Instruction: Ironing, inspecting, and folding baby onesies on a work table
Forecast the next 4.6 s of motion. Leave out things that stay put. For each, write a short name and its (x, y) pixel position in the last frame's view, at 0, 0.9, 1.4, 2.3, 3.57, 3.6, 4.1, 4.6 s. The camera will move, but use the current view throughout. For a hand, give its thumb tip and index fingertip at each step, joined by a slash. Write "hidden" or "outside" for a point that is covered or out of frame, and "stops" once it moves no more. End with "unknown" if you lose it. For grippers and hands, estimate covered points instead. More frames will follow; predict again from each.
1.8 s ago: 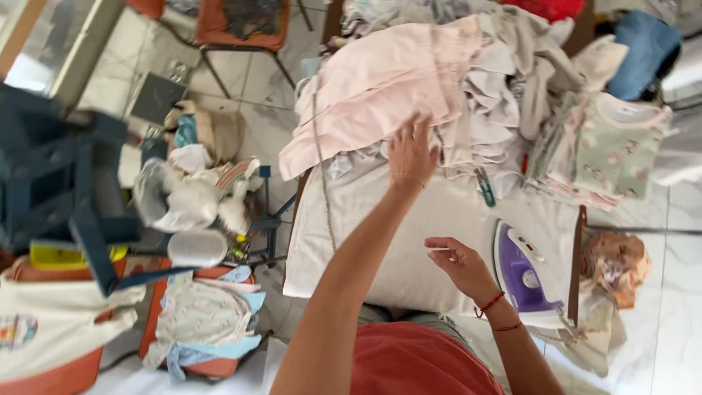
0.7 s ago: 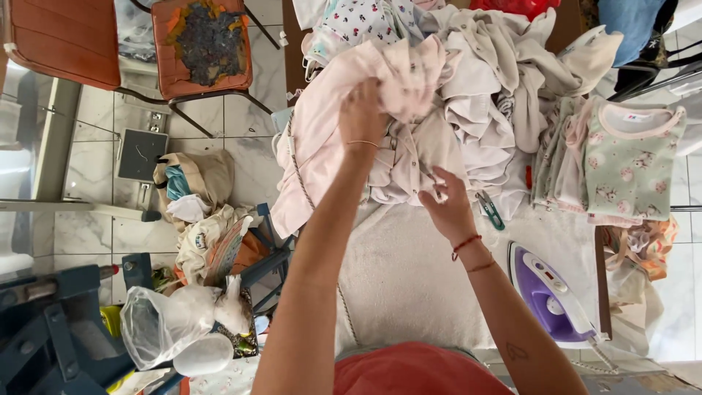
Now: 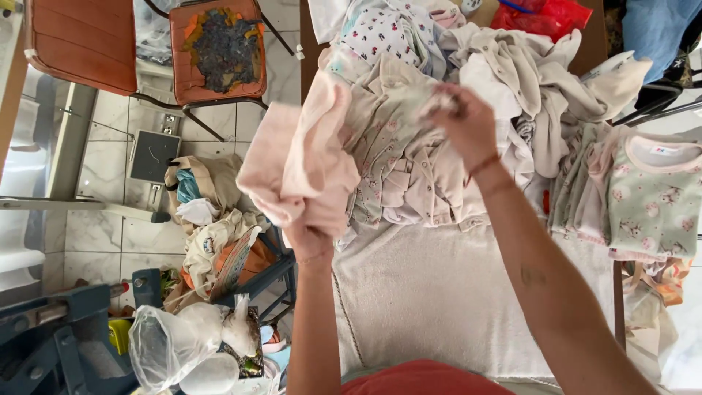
pale pink baby garments: (302, 159) (304, 225) (309, 223) (301, 225) stops
green floral baby garments: (384, 121) (342, 259) (344, 259) (337, 264) (330, 255) stops
beige snap-button baby shirt: (430, 181) (395, 135) (395, 138) (395, 138) (417, 249) (433, 266) outside (453, 351)
bunch of beige and white baby clothes: (526, 90) (526, 90) (547, 102) (528, 105) (578, 181) stops
left hand: (319, 196)/(303, 184) (319, 299)/(332, 286) (327, 298)/(335, 287) (325, 313)/(353, 306) (454, 292)/(432, 277) (457, 311)/(434, 300) outside/(404, 386) (400, 319)/(395, 301)
right hand: (427, 119)/(439, 89) (397, 192)/(404, 171) (636, 57)/(617, 84) (451, 162)/(450, 156) (493, 328)/(527, 284) (494, 349)/(542, 297) (524, 383)/(531, 356) (500, 335)/(517, 322)

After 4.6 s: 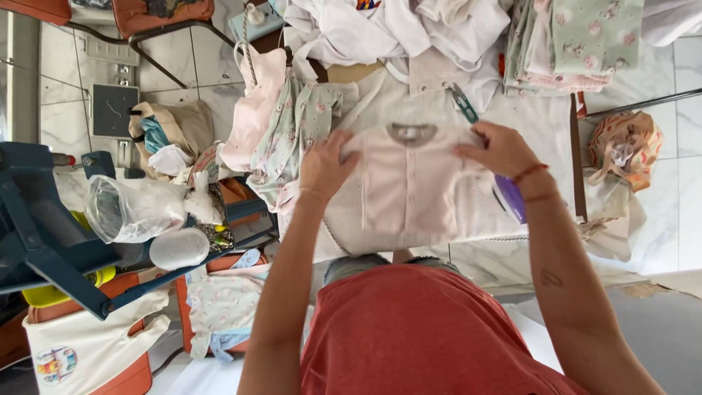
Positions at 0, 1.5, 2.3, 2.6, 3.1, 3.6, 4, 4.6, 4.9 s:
beige snap-button baby shirt: (409, 181) (433, 175) (417, 168) (402, 171) (407, 168) (406, 175) stops
purple and white iron: (511, 197) (511, 197) (511, 197) (511, 197) (511, 197) (511, 197) (521, 181) (436, 195) (465, 247)
left hand: (355, 157)/(348, 140) (440, 121)/(439, 116) (421, 211)/(434, 183) (394, 234)/(393, 227) (361, 150)/(362, 133) (418, 184)/(417, 156) (443, 253)/(465, 239) (405, 142)/(396, 136) (403, 141)/(396, 135)
right hand: (451, 158)/(469, 150) (463, 219)/(465, 214) (458, 208)/(464, 209) (396, 188)/(393, 185) (370, 219)/(363, 200) (455, 219)/(452, 212) (518, 171)/(536, 152) (432, 184)/(438, 161) (460, 242)/(466, 216)

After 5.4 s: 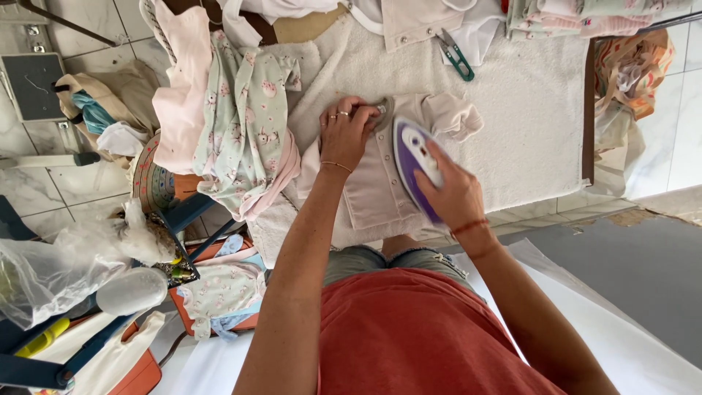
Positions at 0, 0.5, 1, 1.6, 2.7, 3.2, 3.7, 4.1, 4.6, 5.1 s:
beige snap-button baby shirt: (384, 162) (384, 162) (384, 162) (384, 162) (384, 162) (388, 183) (277, 317) outside outside outside
purple and white iron: (421, 168) (459, 231) (343, 171) (348, 204) (500, 233) (525, 258) (390, 359) stops
left hand: (376, 121)/(373, 114) (343, 133)/(331, 115) (322, 122)/(315, 120) (321, 124)/(315, 120) (367, 222)/(365, 218) (361, 164)/(340, 169) (256, 368)/(240, 347) outside outside (258, 342)/(258, 322)
right hand: (415, 175)/(424, 145) (458, 247)/(462, 218) (347, 171)/(354, 139) (351, 212)/(353, 179) (483, 228)/(466, 207) (489, 182)/(497, 169) (338, 237)/(326, 238) (126, 379)/(125, 368) outside (202, 317)/(206, 304)

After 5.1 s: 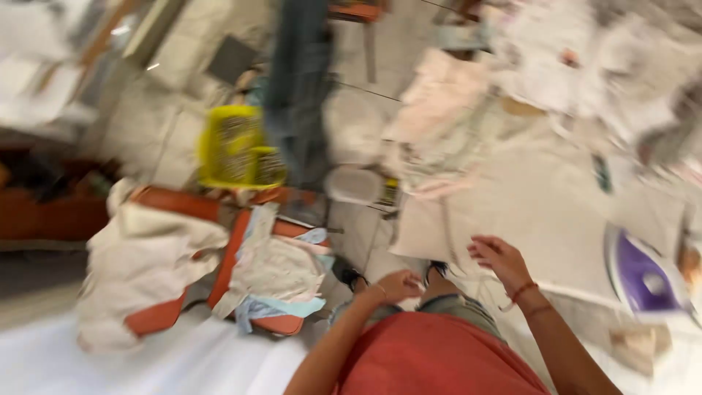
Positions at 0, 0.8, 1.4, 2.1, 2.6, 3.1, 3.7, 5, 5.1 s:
white baby shirt with teddy bear print: hidden (662, 127) outside (637, 262) outside outside outside outside outside
left hand: (423, 294)/(421, 281) (673, 149)/(636, 118) (696, 304)/(700, 304) (611, 270)/(585, 236) outside outside outside (699, 221)/(686, 222) (684, 206)/(676, 201)
right hand: (477, 245)/(474, 239) (696, 336)/(681, 324) outside (676, 285)/(681, 284) (677, 321)/(690, 320) outside outside outside outside

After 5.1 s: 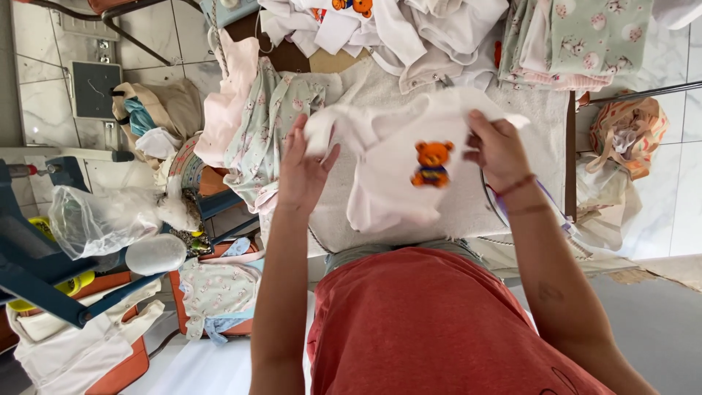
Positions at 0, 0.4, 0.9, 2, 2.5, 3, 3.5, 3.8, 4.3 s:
white baby shirt with teddy bear print: (406, 162) (397, 144) (397, 138) (427, 174) (449, 195) (475, 214) (464, 198) (436, 153) (403, 137)
left hand: (297, 129)/(306, 117) (353, 193)/(346, 173) (372, 163)/(363, 150) (413, 203)/(406, 196) (432, 248)/(416, 260) (446, 275)/(427, 279) (340, 204)/(334, 228) (338, 153)/(331, 170) (404, 183)/(393, 174)
right hand: (470, 115)/(467, 131) (420, 194)/(427, 178) (356, 148)/(371, 143) (419, 194)/(423, 209) (448, 254)/(455, 264) (479, 279)/(488, 291) (603, 196)/(605, 193) (640, 115)/(634, 106) (450, 175)/(449, 168)

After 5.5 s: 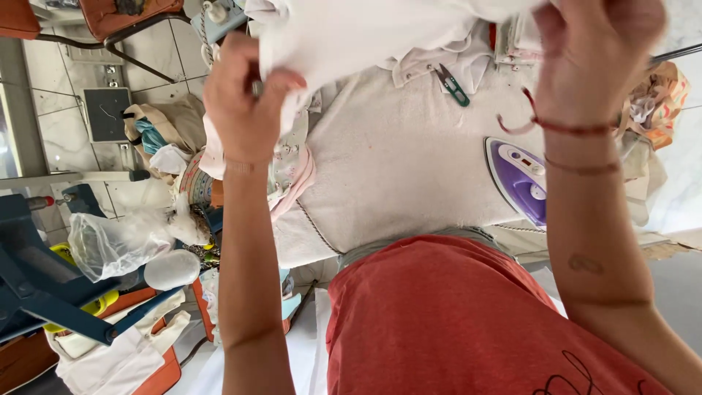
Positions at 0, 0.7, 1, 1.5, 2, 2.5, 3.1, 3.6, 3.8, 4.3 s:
white baby shirt with teddy bear print: (373, 33) (413, 179) (406, 178) (410, 178) (404, 197) (404, 205) (387, 136) (375, 147) (382, 145) (375, 151)
left hand: (302, 70)/(284, 70) (398, 214)/(404, 208) (373, 166)/(360, 144) (365, 192)/(366, 192) (384, 224)/(381, 225) (384, 238)/(382, 234) (307, 182)/(310, 178) (338, 215)/(326, 193) (329, 219)/(322, 195) (327, 220)/(328, 219)

